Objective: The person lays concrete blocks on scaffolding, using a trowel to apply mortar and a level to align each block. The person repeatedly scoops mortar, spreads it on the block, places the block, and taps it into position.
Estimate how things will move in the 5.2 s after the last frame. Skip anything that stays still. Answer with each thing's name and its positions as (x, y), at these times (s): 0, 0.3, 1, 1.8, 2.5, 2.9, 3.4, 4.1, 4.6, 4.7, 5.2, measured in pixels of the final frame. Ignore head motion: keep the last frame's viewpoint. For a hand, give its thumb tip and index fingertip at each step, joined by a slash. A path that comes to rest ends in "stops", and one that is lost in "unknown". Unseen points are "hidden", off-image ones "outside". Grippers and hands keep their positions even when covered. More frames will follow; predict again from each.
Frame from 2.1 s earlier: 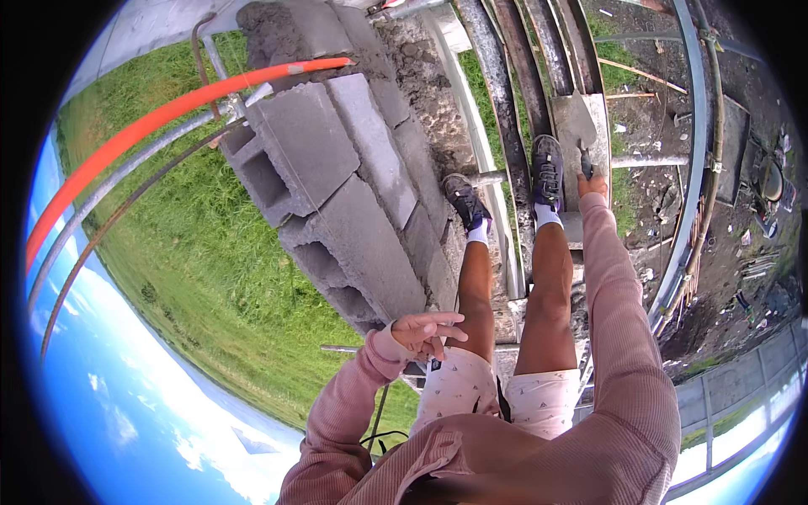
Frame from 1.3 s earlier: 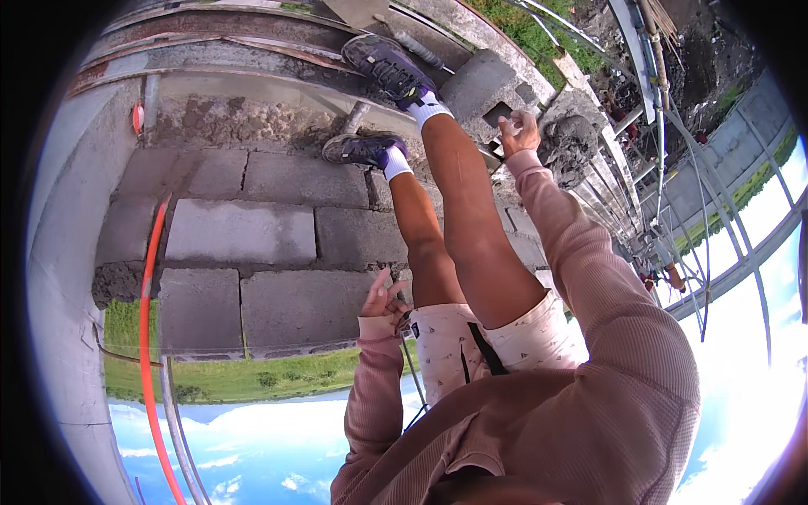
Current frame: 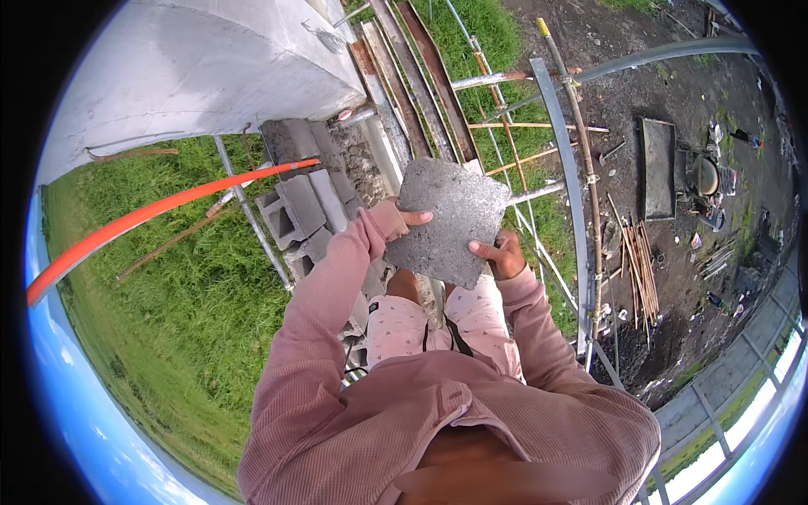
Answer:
short grey hollow concrete block: (448, 221) (387, 205) (340, 249) (323, 285) (332, 279) (332, 246) (347, 199) (320, 140) (314, 114) (314, 113) (312, 120)
left hand: (427, 215)/(412, 206) (385, 215)/(364, 225) (337, 245)/(339, 257) (308, 283)/(314, 284) (331, 285)/(344, 282) (349, 250)/(370, 251) (353, 205)/(376, 195) (304, 134)/(318, 120) (329, 134)/(342, 152) (316, 131)/(332, 144) (328, 133)/(337, 133)
right hand: (472, 246)/(469, 241) (521, 230)/(538, 221) unknown

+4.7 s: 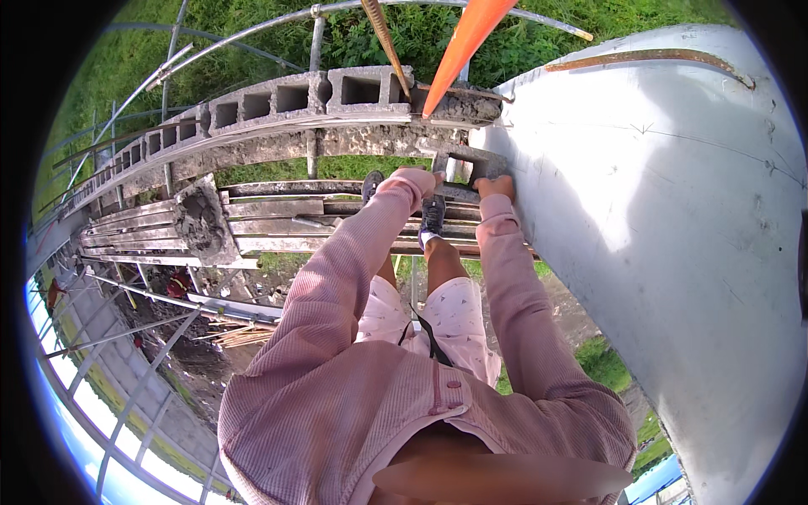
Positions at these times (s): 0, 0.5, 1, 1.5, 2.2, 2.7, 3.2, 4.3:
steel masonry trowel with dark handle: (324, 223) (324, 223) (324, 223) (324, 223) (324, 223) (324, 223) (324, 223) (329, 176)
short grey hollow concrete block: (470, 170) (467, 156) (464, 149) (464, 154) (415, 194) (374, 208) (347, 258) (336, 230)
left hand: (443, 177)/(423, 174) (440, 168)/(435, 175) (440, 164)/(437, 168) (438, 168)/(433, 172) (392, 197)/(375, 188) (388, 214)/(379, 226) (360, 277)/(364, 279) (333, 256)/(334, 257)
right hand: (478, 184)/(488, 186) (474, 169)/(485, 174) (478, 167)/(497, 161) (469, 169)/(487, 168) (435, 207)/(444, 200) (397, 221)/(407, 226) (385, 219)/(386, 218) (354, 174)/(361, 169)

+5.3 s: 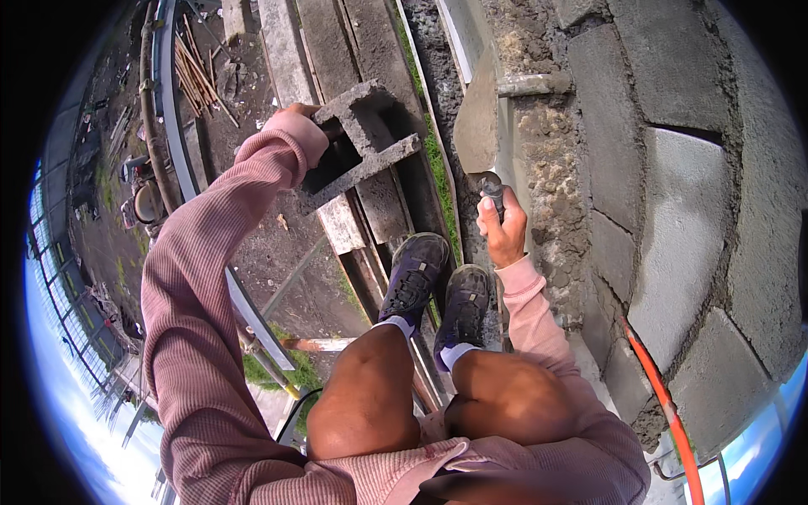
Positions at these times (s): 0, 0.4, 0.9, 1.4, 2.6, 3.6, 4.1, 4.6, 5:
steel masonry trowel with dark handle: (478, 136) (488, 122) (499, 169) (461, 158) (464, 163) (410, 138) (385, 132) (428, 146) (379, 133)
short grey hollow concrete block: (356, 143) (351, 139) (356, 132) (348, 134) (355, 115) (345, 108) (343, 108) stops
left hand: (317, 142)/(316, 112) (328, 133)/(310, 112) (317, 123)/(309, 92) (382, 178)/(352, 146) (366, 141)/(341, 119) (345, 111)/(312, 73) (344, 111)/(309, 71) (347, 108)/(306, 73) (350, 105)/(306, 78)
right hand: (485, 199)/(483, 200) (492, 186)/(487, 185) (494, 220)/(490, 222) (479, 207)/(479, 209) (481, 202)/(479, 204) (448, 172)/(460, 146) (435, 158)/(455, 142) (440, 172)/(458, 153) (436, 150)/(457, 138)

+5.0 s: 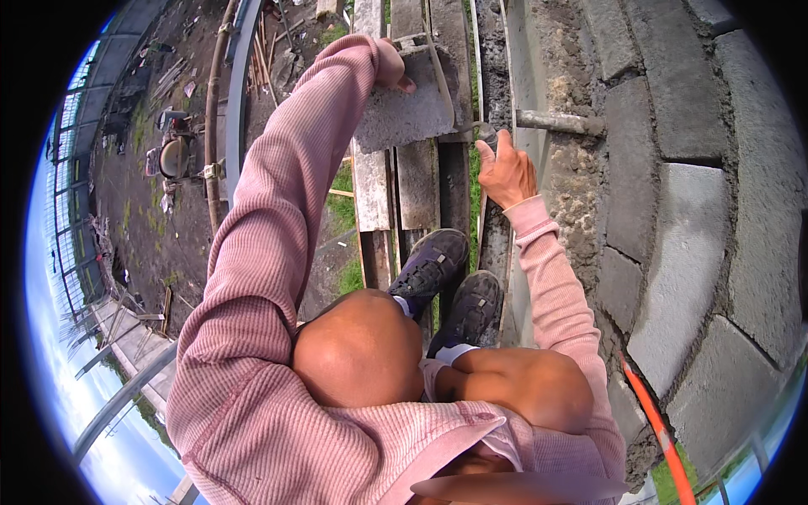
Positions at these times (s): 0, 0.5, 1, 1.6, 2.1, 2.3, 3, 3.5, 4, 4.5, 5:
steel masonry trowel with dark handle: (451, 104) (507, 78) (495, 124) (473, 118) (490, 98) (482, 89) (432, 51) stops
short grey hollow concrete block: (407, 96) (408, 100) (406, 104) (399, 102) (400, 111) (397, 112) (397, 123) (423, 234) (577, 412) (581, 481) (582, 480)
left hand: (420, 91)/(385, 62) (417, 92)/(387, 61) (415, 88)/(384, 50) (414, 91)/(385, 61) (411, 111)/(389, 71) (416, 132)/(391, 96) (391, 165)/(386, 148) (409, 228)/(390, 234) (567, 419)/(551, 409) (569, 483)/(571, 433) (575, 457)/(603, 417)
right hand: (485, 143)/(503, 141) (507, 138)/(515, 140) (489, 161)/(503, 157) (484, 169)/(497, 158) (506, 156)/(519, 148) (502, 153)/(513, 132) (471, 102)/(476, 97) (452, 355)/(466, 324) (544, 468)/(545, 464) outside outside

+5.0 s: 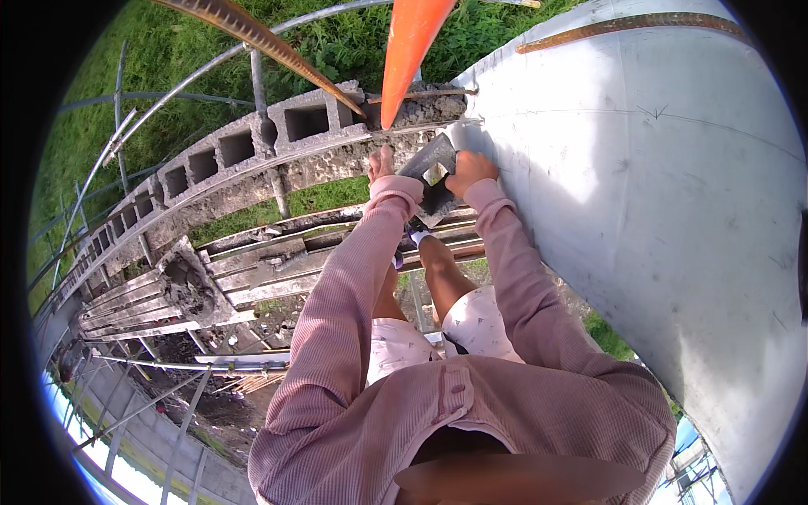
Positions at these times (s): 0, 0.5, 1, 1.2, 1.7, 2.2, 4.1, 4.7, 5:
short grey hollow concrete block: (432, 174) (414, 181) (430, 193) (442, 217) (472, 167) (516, 142) (423, 54) (421, 48) (442, 16)
left hand: (418, 182)/(397, 163) (424, 207)/(421, 207) (442, 216)/(438, 220) (452, 245)/(450, 249) (489, 203)/(485, 200) (507, 147)/(491, 125) (449, 257)/(445, 247) (440, 262)/(438, 254) (417, 270)/(414, 260)
right hand: (453, 182)/(460, 172) (439, 194)/(433, 167) (448, 193)/(477, 167) (461, 219)/(482, 187) (498, 183)/(500, 150) (533, 163)/(549, 149) (442, 41)/(431, 25) (427, 39)/(438, 21) (454, 12)/(484, 22)

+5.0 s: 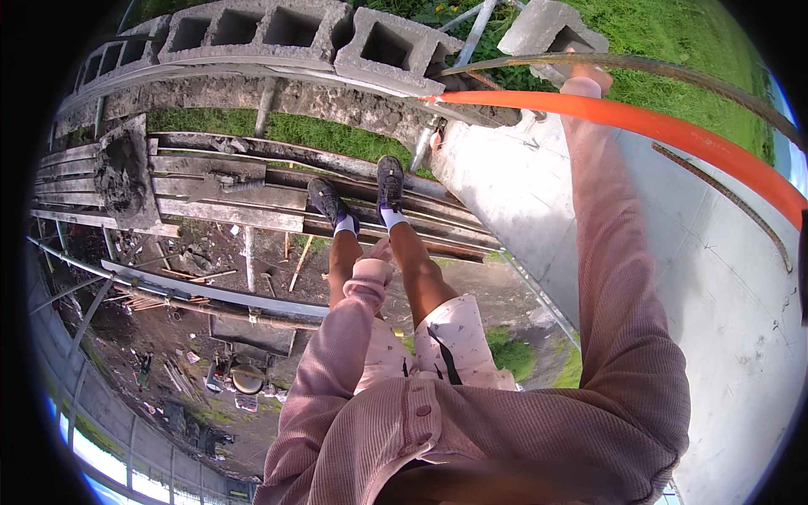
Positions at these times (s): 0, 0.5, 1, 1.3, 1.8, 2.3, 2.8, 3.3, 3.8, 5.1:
short grey hollow concrete block: (553, 40) (576, 121) (537, 223) (411, 236) (263, 233) (294, 348) (367, 342) (315, 349) (236, 195) (520, 44)
left hand: (390, 249)/(388, 237) (402, 244)/(405, 233) (467, 261)/(449, 219) (404, 252)/(392, 237) (256, 258)/(261, 253) (308, 347)/(308, 342) (381, 346)/(383, 339) (321, 349)/(324, 341) (251, 202)/(255, 198) (301, 157)/(308, 136)
right hand: (569, 47)/(579, 68) (594, 133)/(604, 135) (550, 243)/(562, 238) (434, 257)/(453, 241) (483, 165)/(480, 177) (490, 65)/(487, 75) (470, 60)/(479, 77) (489, 60)/(483, 68) (594, 95)/(575, 100) (544, 42)/(534, 15)

